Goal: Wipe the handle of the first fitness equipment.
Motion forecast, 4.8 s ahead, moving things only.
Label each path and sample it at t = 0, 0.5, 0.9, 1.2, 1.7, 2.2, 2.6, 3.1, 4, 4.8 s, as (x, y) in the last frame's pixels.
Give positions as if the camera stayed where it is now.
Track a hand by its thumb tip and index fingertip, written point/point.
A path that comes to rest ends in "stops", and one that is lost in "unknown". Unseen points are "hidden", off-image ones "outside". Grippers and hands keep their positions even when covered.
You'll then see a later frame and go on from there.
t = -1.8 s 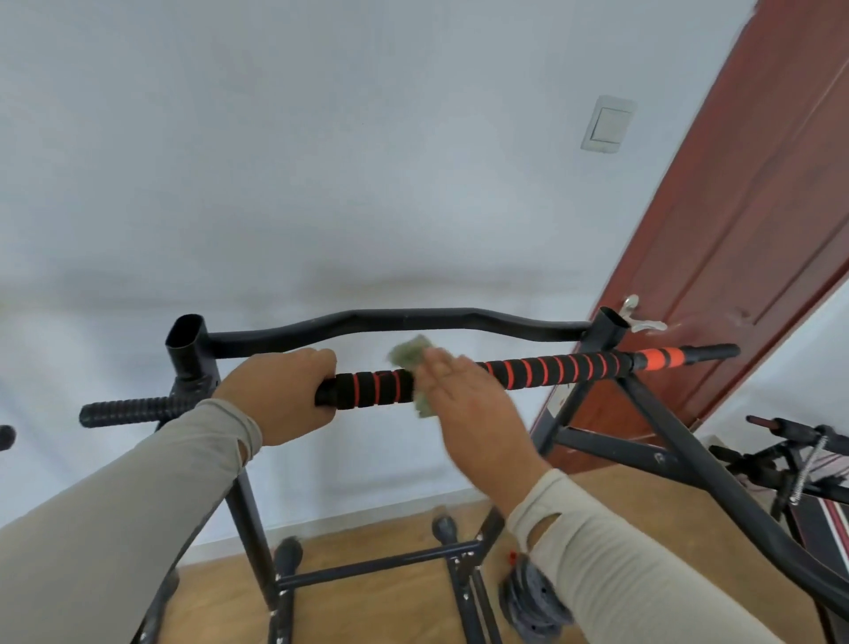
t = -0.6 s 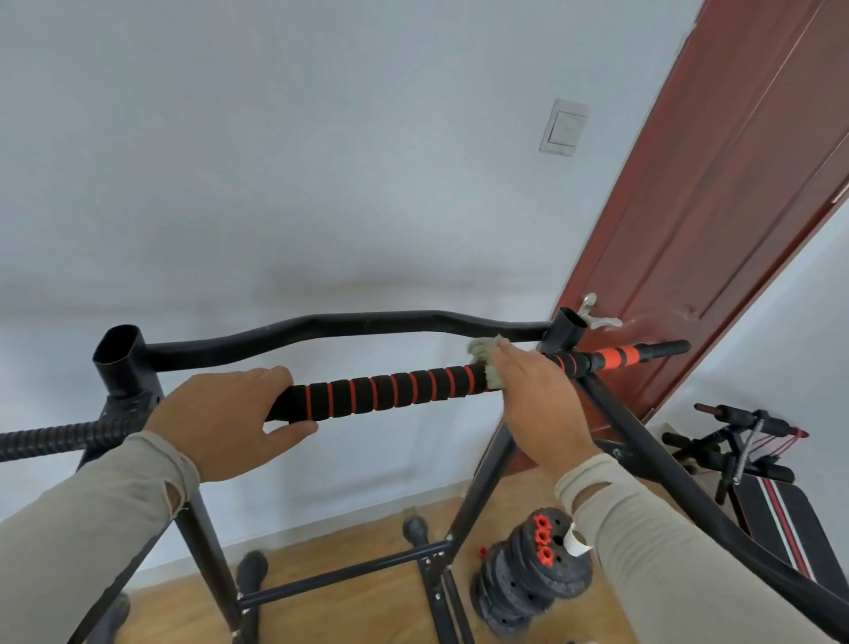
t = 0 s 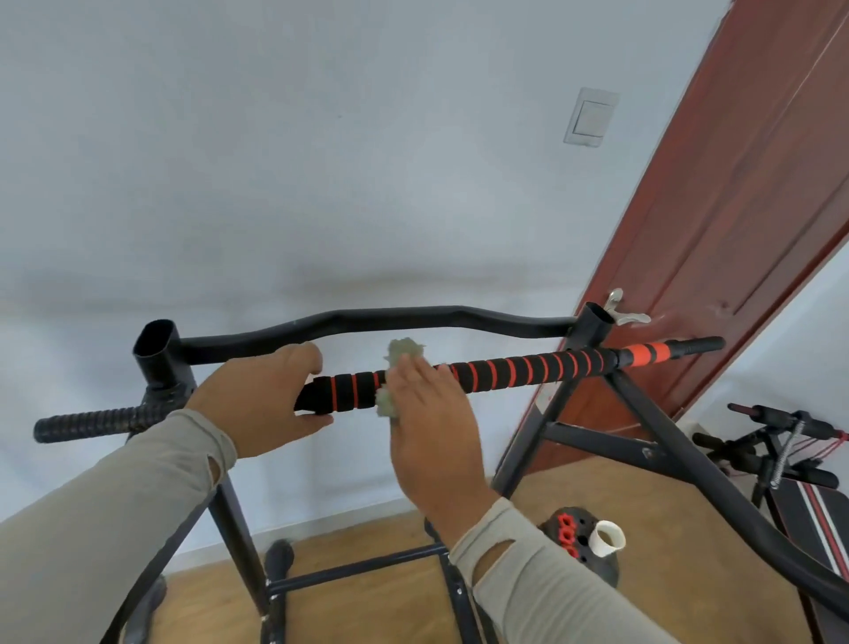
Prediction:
green cleaning cloth: (398, 369) (505, 353) (579, 344) (338, 378) (560, 343) (513, 350) (339, 372) (602, 347) (482, 351) (322, 369)
left hand: (332, 416)/(315, 378) (329, 405)/(299, 395) (338, 407)/(316, 377) (307, 395)/(302, 384) (319, 400)/(295, 392) (320, 410)/(304, 390) (319, 415)/(307, 370) (328, 406)/(304, 396) (322, 407)/(293, 398) (296, 409)/(292, 389)
right hand: (395, 403)/(394, 367) (537, 397)/(521, 357) (569, 396)/(563, 366) (318, 426)/(312, 394) (598, 397)/(584, 354) (494, 393)/(493, 360) (348, 417)/(326, 387) (627, 385)/(619, 354) (521, 398)/(501, 355) (301, 415)/(294, 381)

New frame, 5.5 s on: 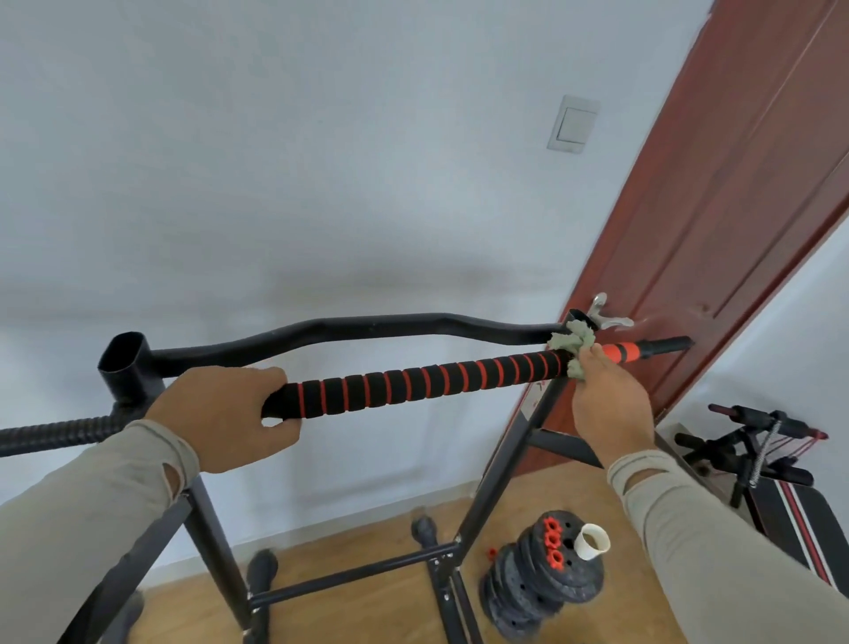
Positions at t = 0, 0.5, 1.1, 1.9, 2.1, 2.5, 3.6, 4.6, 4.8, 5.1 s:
green cleaning cloth: (572, 345) (305, 385) (245, 369) (71, 465) (70, 458) (12, 459) (89, 433) (93, 426) (95, 429) (101, 416)
left hand: (298, 411)/(264, 408) (291, 421)/(284, 381) outside outside/(2, 454) outside/(4, 456) outside/(3, 458) outside outside/(3, 449) outside outside
right hand: (592, 384)/(587, 357) (291, 433)/(278, 401) (269, 334)/(242, 354) (50, 523)/(57, 445) (60, 473)/(68, 480) (10, 470)/(23, 475) (114, 443)/(128, 447) (113, 428)/(140, 425) (119, 435)/(132, 432) outside

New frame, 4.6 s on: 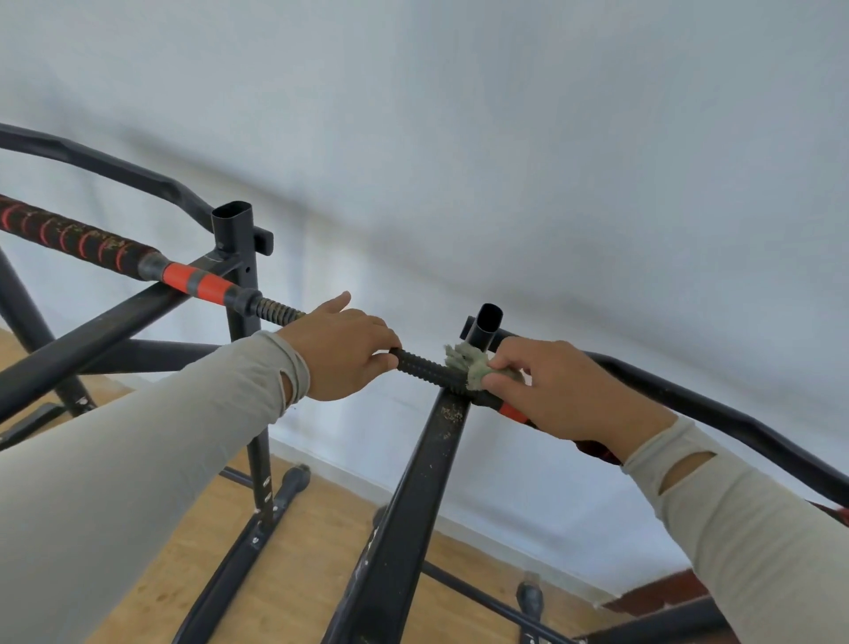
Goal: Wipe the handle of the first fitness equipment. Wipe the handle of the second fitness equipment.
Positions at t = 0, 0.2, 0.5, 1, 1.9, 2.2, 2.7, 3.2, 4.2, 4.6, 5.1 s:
green cleaning cloth: (474, 367) (472, 369) (482, 363) (498, 351) (474, 365) (476, 377) outside hidden hidden hidden hidden
left hand: (398, 352)/(399, 348) (394, 364)/(398, 345) (395, 353)/(398, 348) (403, 355)/(412, 336) (402, 356)/(411, 347) (411, 367)/(427, 325) outside unknown
right hand: (487, 376)/(500, 382) (484, 382)/(493, 385) (399, 357)/(412, 371) (511, 346)/(524, 353) (495, 381)/(470, 367) (487, 373)/(498, 386) unknown

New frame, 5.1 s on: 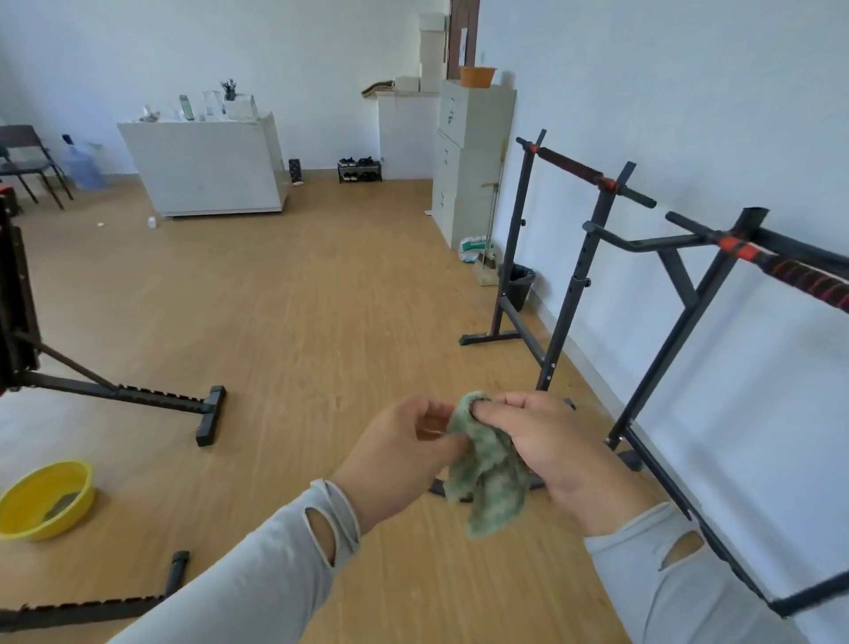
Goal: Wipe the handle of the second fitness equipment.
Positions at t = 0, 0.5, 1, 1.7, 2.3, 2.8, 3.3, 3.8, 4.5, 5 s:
green cleaning cloth: (486, 462) (610, 407) (644, 341) (594, 264) (643, 214) (669, 234) (708, 256) (814, 287) outside outside
left hand: (469, 431)/(466, 419) (572, 388)/(584, 373) (589, 298)/(589, 309) (588, 224)/(600, 233) (652, 184)/(671, 155) (673, 170)/(682, 161) (709, 233)/(729, 222) (826, 263)/(835, 257) outside outside
right hand: (470, 405)/(472, 432) (595, 355)/(580, 383) (716, 350)/(716, 381) (589, 243)/(604, 272) (595, 258)/(627, 254) (671, 264)/(688, 260) (709, 259)/(700, 254) outside outside outside

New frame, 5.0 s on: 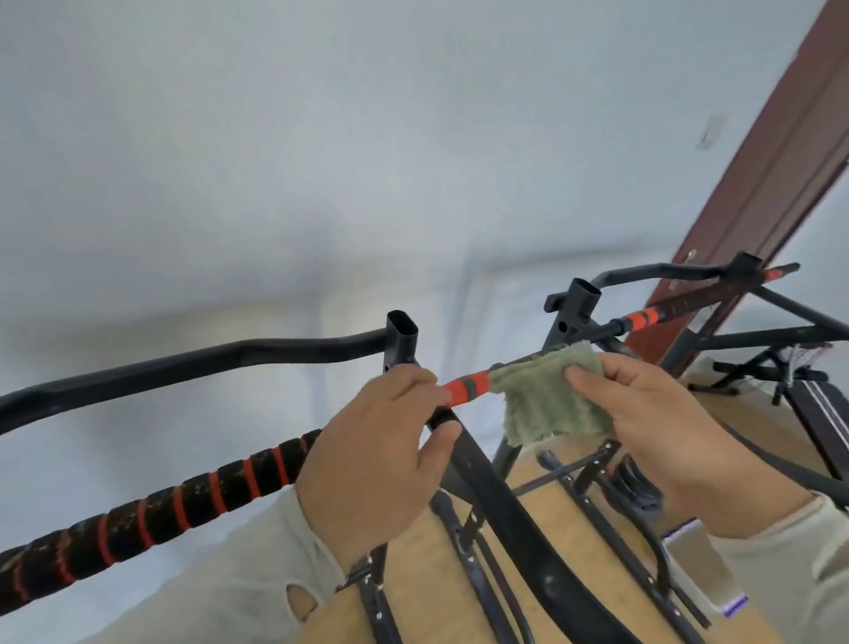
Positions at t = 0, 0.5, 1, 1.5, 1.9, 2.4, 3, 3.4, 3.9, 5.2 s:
green cleaning cloth: (550, 394) (520, 372) (503, 372) (498, 361) (512, 351) (514, 356) (540, 345) (517, 358) (519, 354) (540, 353)
left hand: (460, 423)/(454, 405) (482, 391)/(472, 378) (482, 388)/(471, 373) (485, 388)/(472, 371) (484, 386)/(473, 367) (485, 390)/(472, 372) (477, 408)/(474, 393) (488, 390)/(480, 378) stops
right hand: (566, 367)/(542, 374) (522, 399)/(512, 374) (522, 377)/(505, 362) (514, 369)/(504, 375) (525, 379)/(506, 367) (528, 358)/(527, 377) (551, 342)/(554, 360) (547, 373)/(527, 364) (522, 348)/(534, 370) (540, 347)/(550, 371)

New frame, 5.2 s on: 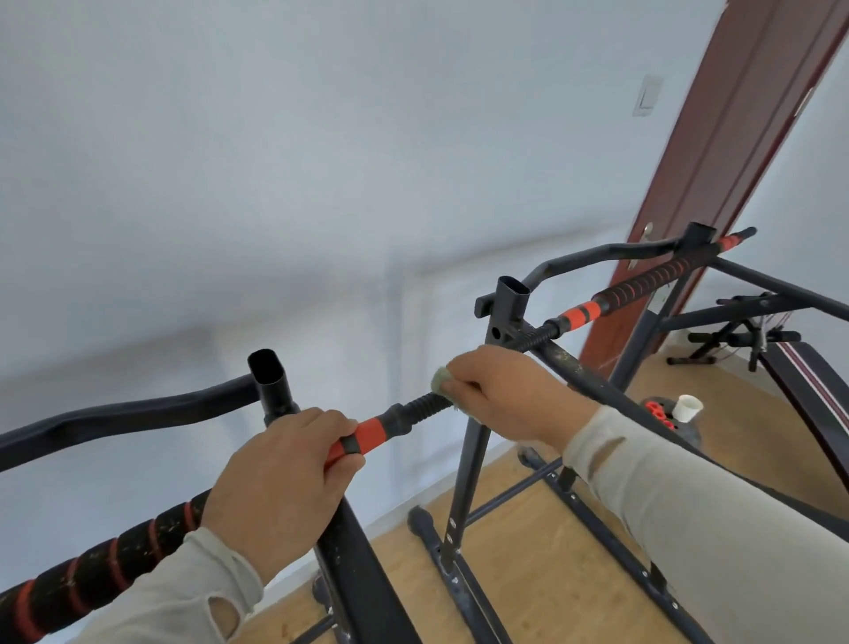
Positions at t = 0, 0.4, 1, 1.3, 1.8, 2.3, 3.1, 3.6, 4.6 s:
green cleaning cloth: (443, 382) (481, 354) (395, 388) (433, 367) (471, 363) (465, 374) (277, 433) (183, 502) (149, 500)
left hand: (364, 445)/(357, 427) (362, 439)/(358, 420) (364, 441)/(359, 423) (364, 439)/(358, 415) (364, 441)/(357, 422) (362, 445)/(356, 425) outside outside outside
right hand: (440, 377)/(460, 402) (481, 340)/(501, 368) (400, 386)/(409, 412) (434, 360)/(447, 377) (492, 383)/(479, 369) (465, 411)/(460, 380) (289, 384)/(249, 406) (189, 521)/(180, 482) (173, 530)/(145, 535)

